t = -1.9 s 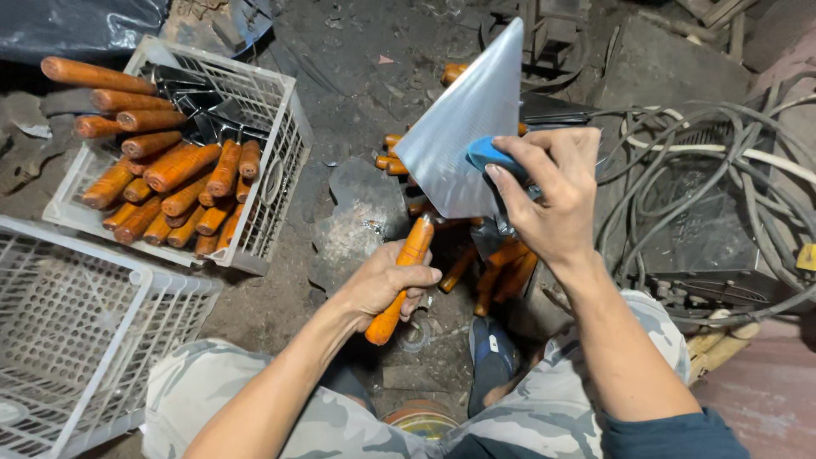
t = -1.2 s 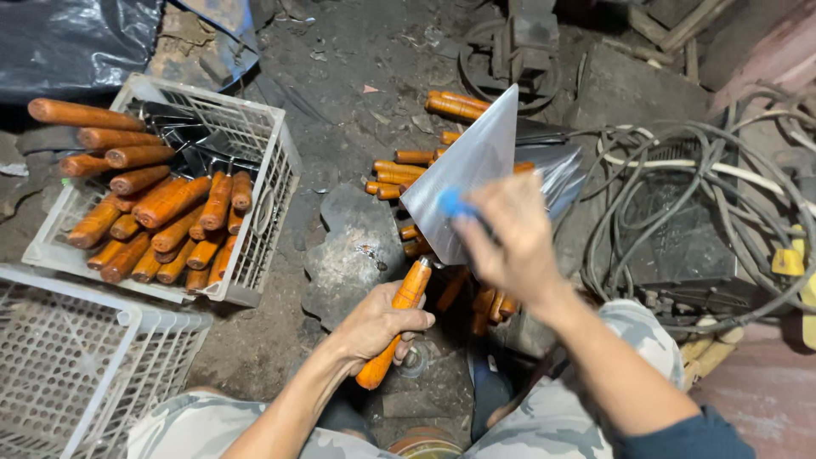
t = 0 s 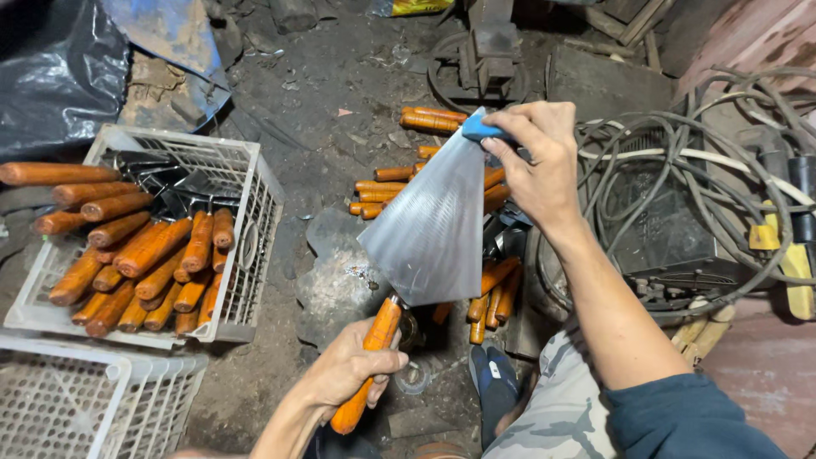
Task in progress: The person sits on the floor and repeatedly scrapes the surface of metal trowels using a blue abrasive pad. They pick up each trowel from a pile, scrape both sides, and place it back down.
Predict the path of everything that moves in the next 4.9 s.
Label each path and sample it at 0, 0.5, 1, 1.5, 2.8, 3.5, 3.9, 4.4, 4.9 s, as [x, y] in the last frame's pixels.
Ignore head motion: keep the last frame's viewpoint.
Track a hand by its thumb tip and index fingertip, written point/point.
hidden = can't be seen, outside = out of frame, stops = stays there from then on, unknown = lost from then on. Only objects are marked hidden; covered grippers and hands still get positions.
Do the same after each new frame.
blue abrasive pad: [481, 128] [409, 285] [512, 118] [418, 222] [439, 235] [400, 266] [389, 262] [403, 215] [522, 122]
steel trowel with orange handle: [405, 278] [366, 252] [409, 278] [374, 233] [392, 245] [416, 276] [420, 274] [419, 274] [417, 264]
left hand: [404, 361]/[392, 351] [382, 327]/[368, 326] [405, 354]/[391, 346] [393, 313]/[367, 279] [387, 338]/[366, 296] [385, 353]/[378, 316] [393, 355]/[384, 314] [394, 361]/[382, 301] [395, 358]/[379, 309]
right hand: [489, 142]/[493, 120] [435, 292]/[412, 272] [514, 123]/[520, 102] [444, 237]/[416, 218] [464, 244]/[443, 226] [422, 282]/[392, 273] [418, 267]/[394, 250] [416, 225]/[416, 206] [525, 131]/[537, 115]

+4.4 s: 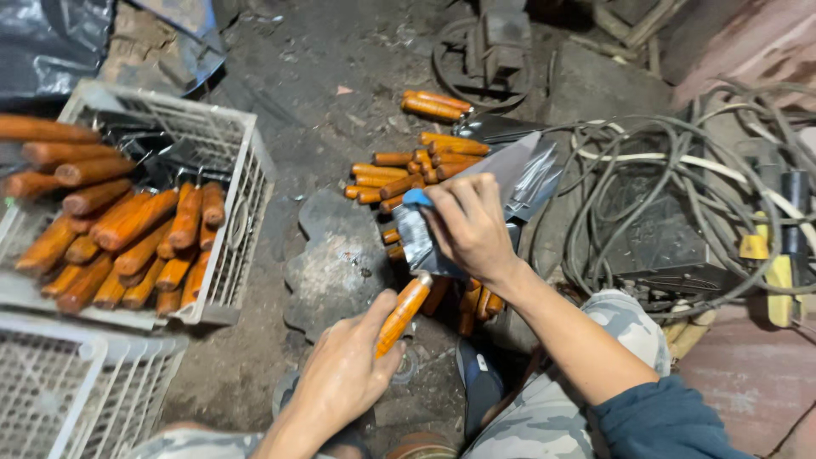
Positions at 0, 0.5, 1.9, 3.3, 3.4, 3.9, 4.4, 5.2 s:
blue abrasive pad: [418, 199] [548, 113] [405, 234] [424, 229] [410, 239] [449, 205] [472, 198] [578, 163]
steel trowel with orange handle: [431, 260] [432, 250] [392, 221] [405, 250] [405, 257] [167, 163] [160, 161] hidden
left hand: [400, 347]/[391, 285] [400, 344]/[386, 294] [404, 295]/[381, 262] [418, 302]/[416, 302] [421, 302]/[418, 305] [186, 190]/[184, 182] [142, 180]/[174, 173] [177, 193]/[128, 173]
right hand: [431, 211]/[433, 191] [550, 122]/[565, 106] [420, 256]/[399, 226] [439, 242]/[414, 220] [430, 246]/[402, 232] [452, 218]/[449, 198] [471, 206]/[473, 188] [570, 175]/[582, 150]

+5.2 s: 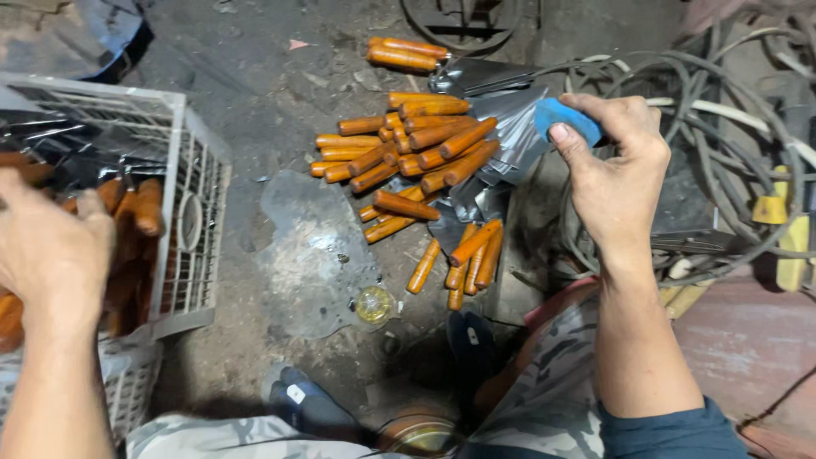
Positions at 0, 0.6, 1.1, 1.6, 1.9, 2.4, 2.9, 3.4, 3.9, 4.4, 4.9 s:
blue abrasive pad: [565, 121] [633, 96] [623, 90] [405, 191] [384, 228] [385, 231] [411, 162] [398, 191] [404, 189] [360, 217] [335, 228]
steel trowel with orange handle: [490, 125] [494, 124] [491, 77] [354, 220] [351, 239] [357, 258] [351, 258] [356, 261] [370, 269] [373, 277] [379, 279]
left hand: [89, 189]/[18, 172] [493, 148]/[470, 124] [448, 157]/[421, 127] [396, 298]/[388, 281] [399, 311]/[393, 296] [390, 328]/[382, 309] [379, 334]/[366, 319] [380, 335]/[378, 313] [387, 342]/[389, 314] [391, 346]/[391, 324] [390, 349]/[394, 320]
right hand: [556, 136]/[570, 105] [614, 104]/[630, 78] [607, 102]/[632, 75] [431, 215]/[394, 188] [405, 242]/[373, 223] [410, 245]/[381, 221] [449, 187]/[417, 159] [425, 213]/[387, 192] [420, 208]/[390, 189] [400, 224]/[370, 208] [368, 235]/[346, 219]

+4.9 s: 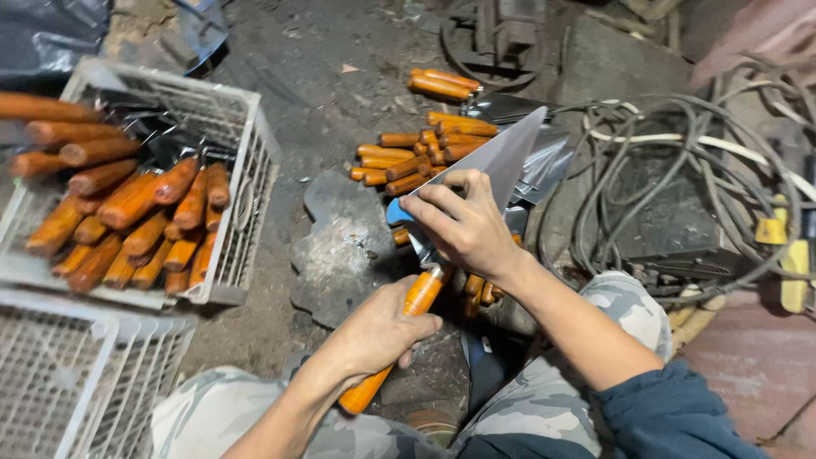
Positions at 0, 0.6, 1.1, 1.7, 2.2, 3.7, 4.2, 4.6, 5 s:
blue abrasive pad: [400, 212] [525, 104] [438, 220] [426, 234] [420, 216] [473, 152] [451, 164] [498, 137] [491, 154]
steel trowel with orange handle: [441, 252] [442, 245] [363, 212] [385, 196] [410, 224] [424, 237] [427, 247] [433, 255] [413, 242]
left hand: [440, 324]/[440, 303] [441, 323]/[438, 308] [388, 260]/[376, 242] [394, 253]/[394, 255] [420, 268]/[419, 275] [417, 300]/[416, 269] [414, 306]/[413, 274] [414, 310]/[414, 278] [411, 303]/[410, 279]
right hand: [425, 223]/[413, 202] [535, 123]/[539, 102] [457, 241]/[447, 212] [439, 254]/[426, 229] [438, 233]/[419, 215] [482, 167]/[479, 144] [452, 179]/[455, 159] [506, 147]/[512, 133] [504, 167]/[503, 148]

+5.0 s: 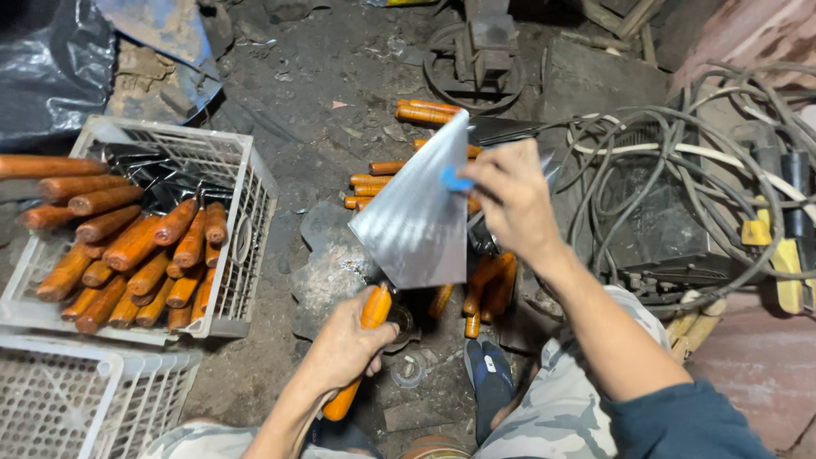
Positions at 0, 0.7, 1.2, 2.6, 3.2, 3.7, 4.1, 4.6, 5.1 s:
blue abrasive pad: [456, 180] [470, 166] [516, 124] [575, 127] [566, 126] [535, 149] [429, 195] [429, 178] [425, 182]
steel trowel with orange handle: [395, 268] [400, 268] [286, 234] hidden [175, 198] stops
steel trowel with orange handle: [474, 200] [474, 200] [474, 200] [497, 207] [347, 189] [327, 181] [381, 236] [396, 256] [404, 265]
left hand: [396, 329]/[395, 304] [397, 327]/[399, 302] [313, 286]/[290, 258] [494, 207]/[492, 191] [372, 220]/[361, 216] [352, 221]/[345, 228] [386, 294]/[379, 268] [391, 311]/[388, 284] [393, 319]/[388, 291]
right hand: [472, 190]/[467, 173] [484, 172]/[483, 152] [513, 133]/[520, 120] [571, 135]/[576, 121] [558, 131]/[568, 118] [528, 155]/[534, 139] [438, 203]/[436, 183] [434, 190]/[431, 174] [422, 195]/[425, 180]

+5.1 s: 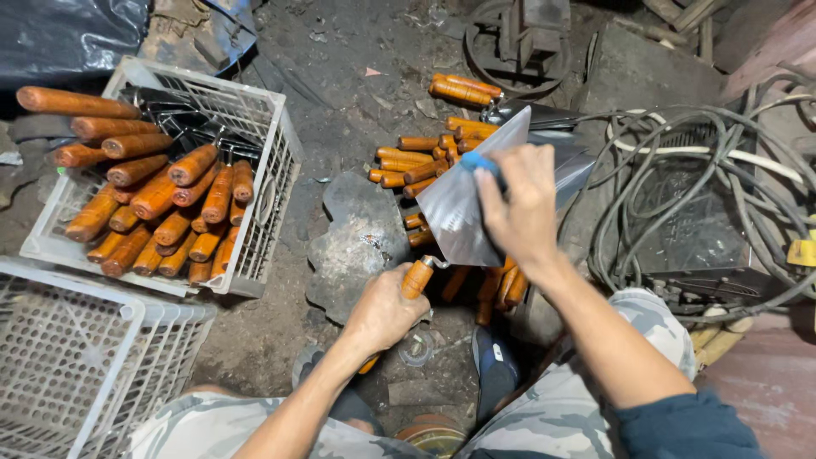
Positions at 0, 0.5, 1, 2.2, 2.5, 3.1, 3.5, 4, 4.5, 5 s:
blue abrasive pad: [478, 163] [431, 201] [512, 141] [434, 226] [437, 221] [441, 222] [446, 212] [457, 221] [487, 162] [479, 169]
steel trowel with orange handle: [441, 247] [441, 253] [440, 244] [417, 228] [420, 212] [405, 219] [415, 233] [432, 236] [421, 225] [445, 234]
left hand: [422, 301]/[419, 272] [420, 301]/[416, 275] [417, 308]/[418, 277] [435, 287]/[397, 243] [431, 287]/[400, 248] [438, 264]/[433, 250] [445, 286]/[440, 281] [451, 296]/[441, 291] [418, 286]/[406, 262] [416, 298]/[403, 257]
right hand: [472, 177]/[479, 161] [444, 212]/[449, 194] [517, 152]/[521, 136] [448, 244]/[440, 218] [448, 245]/[436, 218] [463, 241]/[442, 221] [474, 228]/[452, 211] [483, 229]/[458, 213] [497, 184]/[491, 157] [497, 179]/[493, 161]

